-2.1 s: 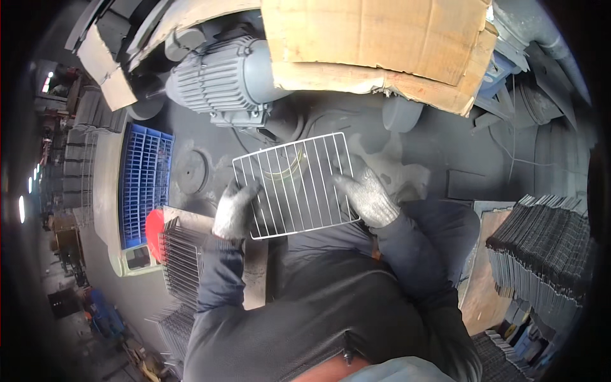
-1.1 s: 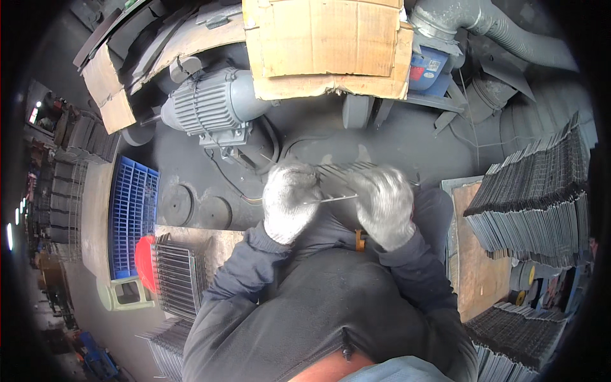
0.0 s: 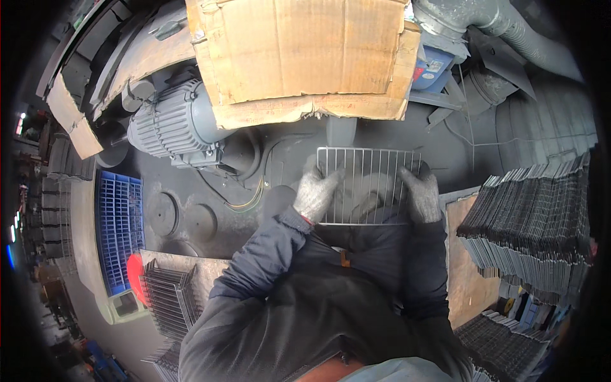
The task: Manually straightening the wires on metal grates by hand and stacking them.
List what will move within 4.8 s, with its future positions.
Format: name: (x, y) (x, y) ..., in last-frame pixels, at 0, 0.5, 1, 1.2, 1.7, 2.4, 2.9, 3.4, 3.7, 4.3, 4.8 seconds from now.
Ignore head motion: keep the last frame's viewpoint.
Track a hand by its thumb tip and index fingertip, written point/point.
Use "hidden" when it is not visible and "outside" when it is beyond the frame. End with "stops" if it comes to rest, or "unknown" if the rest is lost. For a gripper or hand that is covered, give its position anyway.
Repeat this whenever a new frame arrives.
metal wire grate: (368, 186) (361, 187) (345, 187) (368, 187) (364, 183) (377, 175) (380, 216) (348, 197) (336, 176) (349, 214) (353, 247)
left hand: (340, 171)/(335, 171) (334, 173)/(329, 185) (319, 175)/(315, 182) (340, 172)/(335, 179) (330, 169)/(333, 169) (340, 165)/(346, 164) (343, 195)/(349, 195) (307, 193)/(315, 189) (294, 176)/(306, 173) (307, 226)/(313, 214) (310, 256)/(317, 236)
right hand: (402, 170)/(401, 164) (393, 171)/(394, 166) (378, 171)/(381, 163) (398, 169)/(399, 160) (403, 170)/(397, 158) (413, 165)/(408, 158) (429, 209)/(426, 188) (393, 198)/(387, 183) (381, 172)/(372, 171) (399, 221)/(396, 195) (399, 248)/(396, 230)

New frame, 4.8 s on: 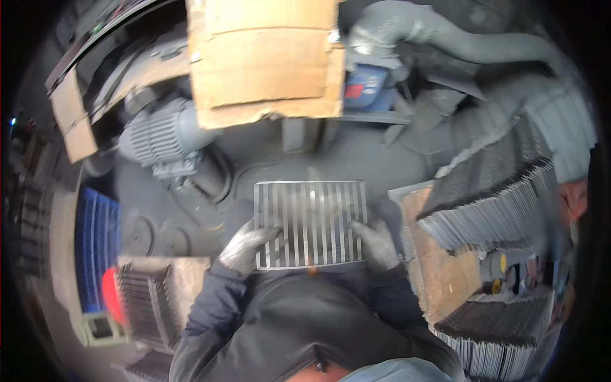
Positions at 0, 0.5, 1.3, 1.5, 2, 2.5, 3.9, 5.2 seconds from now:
metal wire grate: (310, 224) hidden (549, 145) (546, 145) (546, 146) hidden hidden hidden
left hand: (272, 231)/(278, 218) (277, 186)/(292, 193) (301, 198)/(300, 204) (302, 199)/(300, 205) (303, 204)/(300, 209) (301, 212)/(295, 214) (303, 226)/(300, 221) (128, 255)/(108, 253)
right hand: (353, 222)/(349, 210) (581, 210)/(586, 202) (568, 195)/(572, 180) (559, 197)/(569, 182) (546, 192)/(557, 182) (439, 237)/(486, 241) (304, 213)/(298, 211) (314, 219)/(302, 215)

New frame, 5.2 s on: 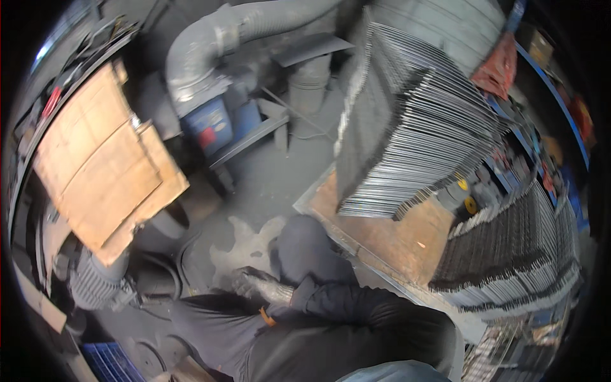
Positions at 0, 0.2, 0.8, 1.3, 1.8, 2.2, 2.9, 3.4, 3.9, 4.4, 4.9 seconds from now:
metal wire grate: hidden hidden outside outside (189, 328) (207, 273) (197, 272) (208, 260) (214, 256) (227, 247) (235, 237)
left hand: outside outside outside outside (173, 321)/(150, 302) (186, 286)/(171, 283) (177, 278)/(179, 281) (189, 268)/(190, 271) (196, 264)/(198, 268) (202, 255)/(205, 251) (206, 244)/(213, 241)
right hand: (244, 274)/(234, 276) (238, 279)/(231, 284) (241, 276)/(235, 280) (238, 280)/(233, 279) (196, 303)/(191, 292) (223, 245)/(227, 250) (214, 242)/(215, 242) (220, 231)/(220, 229) (225, 226)/(227, 224) (246, 215)/(242, 208) (255, 204)/(254, 196)

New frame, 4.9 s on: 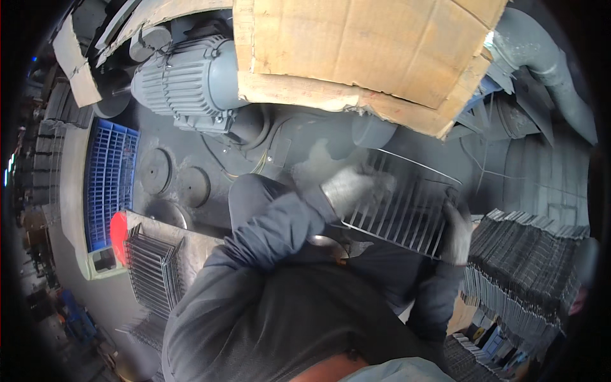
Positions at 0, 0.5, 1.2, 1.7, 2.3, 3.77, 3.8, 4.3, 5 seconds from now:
metal wire grate: (403, 203) (432, 198) (387, 195) (393, 192) (386, 195) (365, 223) (366, 220) (372, 179) (565, 257)
left hand: (378, 182)/(380, 181) (375, 209)/(351, 168) (364, 177)/(354, 174) (359, 175)/(352, 177) (351, 179)/(358, 170) (326, 218)/(321, 211) (325, 215)/(321, 209) (343, 172)/(336, 167) (344, 187)/(342, 179)
right hand: (446, 203)/(446, 191) (454, 230)/(456, 218) (416, 195)/(418, 185) (418, 189)/(418, 183) (425, 192)/(420, 177) (399, 234)/(408, 222) (400, 231)/(408, 220) (405, 171)/(404, 171) (560, 326)/(562, 310)

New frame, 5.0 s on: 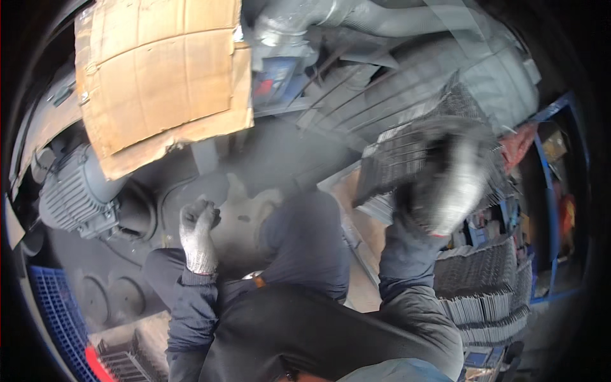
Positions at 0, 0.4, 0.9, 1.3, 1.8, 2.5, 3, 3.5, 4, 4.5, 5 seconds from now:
metal wire grate: (391, 100) (514, 88) (483, 117) hidden hidden hidden hidden hidden hidden hidden hidden
metal wire grate: hidden hidden hidden (123, 363) (126, 367) (248, 200) (238, 202) (235, 204) (226, 204) (170, 238) (246, 180)
left hand: (208, 209)/(206, 205) (204, 249)/(201, 241) unknown
right hand: (460, 139)/(447, 131) (534, 145)/(539, 136) (504, 151)/(505, 136) (491, 191)/(496, 173) (220, 262)/(216, 235) (274, 178)/(268, 176) (265, 177)/(262, 176) (266, 179)/(260, 169) (260, 180)/(255, 174) (206, 212)/(202, 201) (263, 183)/(265, 169)

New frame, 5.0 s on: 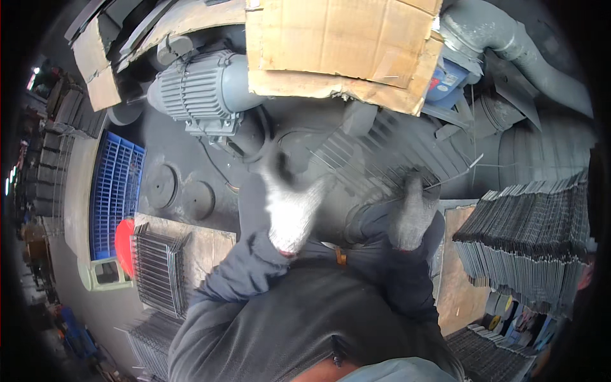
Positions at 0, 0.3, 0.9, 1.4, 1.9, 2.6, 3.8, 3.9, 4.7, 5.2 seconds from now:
metal wire grate: (391, 162) (359, 172) (328, 174) (323, 173) (318, 167) (508, 204) (589, 227) (590, 226) (591, 222) (590, 220)
left hand: (322, 171)/(285, 144) (335, 175)/(329, 173) (311, 159)/(308, 159) (299, 160)/(302, 158) (289, 158)/(292, 153) (369, 172)/(374, 167) (331, 195)/(324, 193) stops
right hand: (407, 174)/(412, 162) (418, 185)/(423, 170) (363, 174)/(362, 176) (365, 171)/(363, 168) (358, 163)/(353, 161) (545, 260)/(547, 247) unknown

